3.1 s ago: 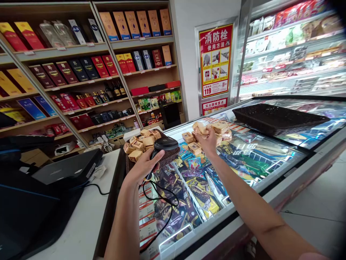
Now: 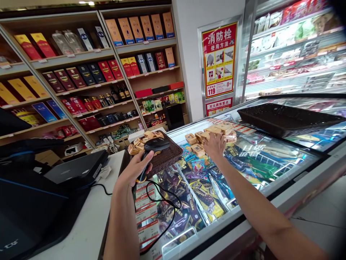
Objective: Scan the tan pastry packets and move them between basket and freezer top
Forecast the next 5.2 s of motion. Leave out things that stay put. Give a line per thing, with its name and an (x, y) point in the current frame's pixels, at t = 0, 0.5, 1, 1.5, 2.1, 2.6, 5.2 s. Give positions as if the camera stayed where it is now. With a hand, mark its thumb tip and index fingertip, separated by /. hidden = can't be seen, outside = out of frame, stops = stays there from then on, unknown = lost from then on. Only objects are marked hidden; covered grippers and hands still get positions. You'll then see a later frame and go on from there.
black handheld barcode scanner: (154, 147) (123, 152) (122, 153) (127, 150) (160, 150) (166, 150) (127, 153)
tan pastry packet: hidden (158, 139) (151, 141) (162, 141) (190, 144) (189, 146) (200, 148)
left hand: (156, 151)/(153, 159) (127, 152)/(126, 162) (126, 152)/(126, 163) (128, 151)/(129, 161) (163, 151)/(160, 159) (166, 152)/(164, 158) (130, 153)/(130, 162)
right hand: (207, 140)/(207, 136) (163, 150)/(163, 144) (152, 148)/(149, 142) (164, 146)/(167, 140) (188, 151)/(193, 141) (189, 152)/(192, 142) (152, 160)/(156, 151)

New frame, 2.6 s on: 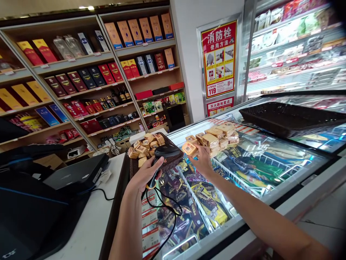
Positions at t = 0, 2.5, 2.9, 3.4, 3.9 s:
black handheld barcode scanner: (165, 155) (125, 158) (134, 153) (163, 155) (167, 154)
tan pastry packet: (190, 149) (201, 150) (201, 150) (201, 150) hidden
tan pastry packet: hidden (157, 155) (161, 144) (187, 152) (190, 150)
left hand: (166, 157)/(164, 163) (128, 159)/(128, 168) (137, 157)/(136, 166) (164, 158)/(160, 167) (168, 158)/(163, 166)
right hand: (190, 155)/(193, 145) (152, 163)/(157, 154) (161, 154)/(165, 146) (186, 159)/(190, 151) (190, 156)/(194, 147)

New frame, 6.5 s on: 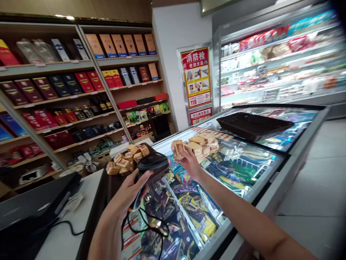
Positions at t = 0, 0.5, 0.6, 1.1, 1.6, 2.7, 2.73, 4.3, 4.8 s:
black handheld barcode scanner: (150, 166) (146, 164) (147, 163) (125, 166) (97, 174) (139, 169) (141, 168) (142, 167) (108, 172)
tan pastry packet: (179, 149) (220, 153) (220, 153) (217, 153) (215, 152) (215, 152) (215, 152) hidden hidden
tan pastry packet: hidden hidden hidden hidden (143, 155) (176, 162) (176, 161) (221, 157) (220, 156)
left hand: (153, 171)/(147, 179) (148, 169)/(141, 178) (149, 168)/(143, 177) (127, 169)/(123, 179) (99, 176)/(103, 185) (140, 173)/(140, 180) (142, 173)/(142, 179) (142, 172)/(137, 180) (110, 175)/(111, 186)
right hand: (182, 150)/(182, 146) (211, 146)/(215, 142) (213, 149)/(216, 146) (207, 150)/(210, 144) (140, 160)/(146, 152) (173, 170)/(178, 156) (173, 170)/(179, 154) (212, 154)/(218, 147) (144, 168)/(140, 162)

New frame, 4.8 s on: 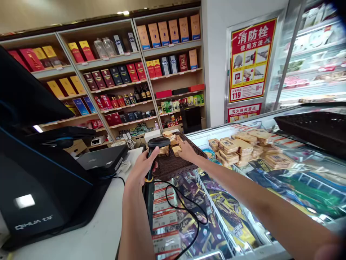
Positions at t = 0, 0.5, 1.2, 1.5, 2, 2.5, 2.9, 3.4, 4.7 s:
black handheld barcode scanner: (157, 145) (159, 145) (197, 150) (196, 149) (189, 147) (170, 146) (152, 146) (155, 146) (208, 152)
tan pastry packet: (177, 149) (175, 142) (218, 148) (220, 148) (268, 155) (265, 160) (262, 165) stops
tan pastry packet: hidden hidden hidden hidden hidden hidden hidden (169, 147) (227, 153)
left hand: (160, 147)/(157, 158) (163, 147)/(160, 155) (202, 155)/(192, 160) (201, 154)/(193, 160) (192, 152)/(183, 159) (174, 149)/(166, 158) (155, 147)/(151, 158) (157, 147)/(155, 157) (210, 158)/(203, 166)
right hand: (180, 151)/(177, 145) (176, 148)/(176, 142) (215, 157)/(221, 145) (217, 156)/(225, 145) (256, 151)/(280, 154) unknown

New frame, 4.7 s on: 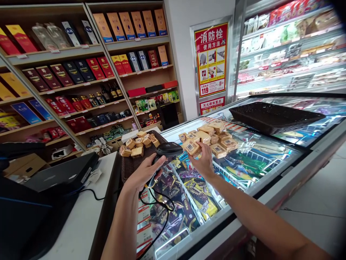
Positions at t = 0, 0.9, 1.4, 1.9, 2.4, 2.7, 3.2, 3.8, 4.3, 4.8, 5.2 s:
black handheld barcode scanner: (167, 152) (135, 149) (113, 154) (120, 153) (145, 152) (157, 152) (148, 149) (141, 150) (123, 155) (124, 153) (150, 151)
tan pastry packet: (191, 147) (230, 142) stops
tan pastry packet: hidden hidden (151, 141) (153, 141) (178, 149) (179, 151) (207, 126) (202, 131) stops
tan pastry packet: hidden hidden hidden hidden hidden hidden hidden (152, 153) (146, 154) (152, 146) (181, 144)
left hand: (166, 157)/(164, 164) (138, 153)/(133, 162) (116, 156)/(117, 166) (123, 154)/(124, 163) (143, 155)/(141, 164) (158, 156)/(155, 162) (149, 153)/(145, 159) (144, 153)/(139, 161) (126, 156)/(127, 164) (126, 154)/(127, 162) (150, 154)/(150, 162)
right hand: (191, 153)/(196, 143) (214, 141)/(225, 135) (152, 151)/(153, 142) (154, 141)/(157, 143) (180, 149)/(182, 154) (178, 150)/(182, 154) (210, 129)/(215, 129) (208, 135)/(211, 130) (147, 154)/(149, 148) (158, 140)/(157, 142) (188, 141)/(184, 142)

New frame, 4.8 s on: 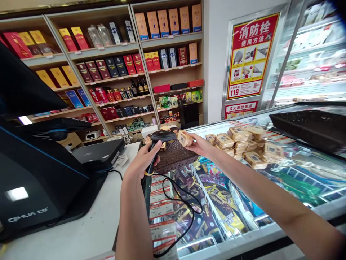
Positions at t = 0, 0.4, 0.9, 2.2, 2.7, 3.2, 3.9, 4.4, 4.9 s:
black handheld barcode scanner: (161, 140) (188, 142) (199, 142) (177, 136) (140, 142) (144, 141) (189, 143) (192, 144) (183, 140)
tan pastry packet: (185, 139) (217, 142) (218, 140) (252, 125) stops
tan pastry packet: hidden (160, 144) (160, 144) (160, 144) (160, 144) (176, 144) (216, 146) (220, 144) (228, 131)
left hand: (164, 141)/(161, 149) (190, 145)/(185, 153) (204, 146)/(197, 153) (180, 140)/(174, 148) (145, 141)/(143, 151) (150, 140)/(148, 149) (189, 147)/(183, 155) (194, 148)/(186, 154) (184, 145)/(178, 153)
right hand: (188, 134)/(185, 136) (222, 140)/(217, 140) (224, 138)/(218, 138) (255, 131)/(258, 125) (163, 149)/(161, 144) unknown

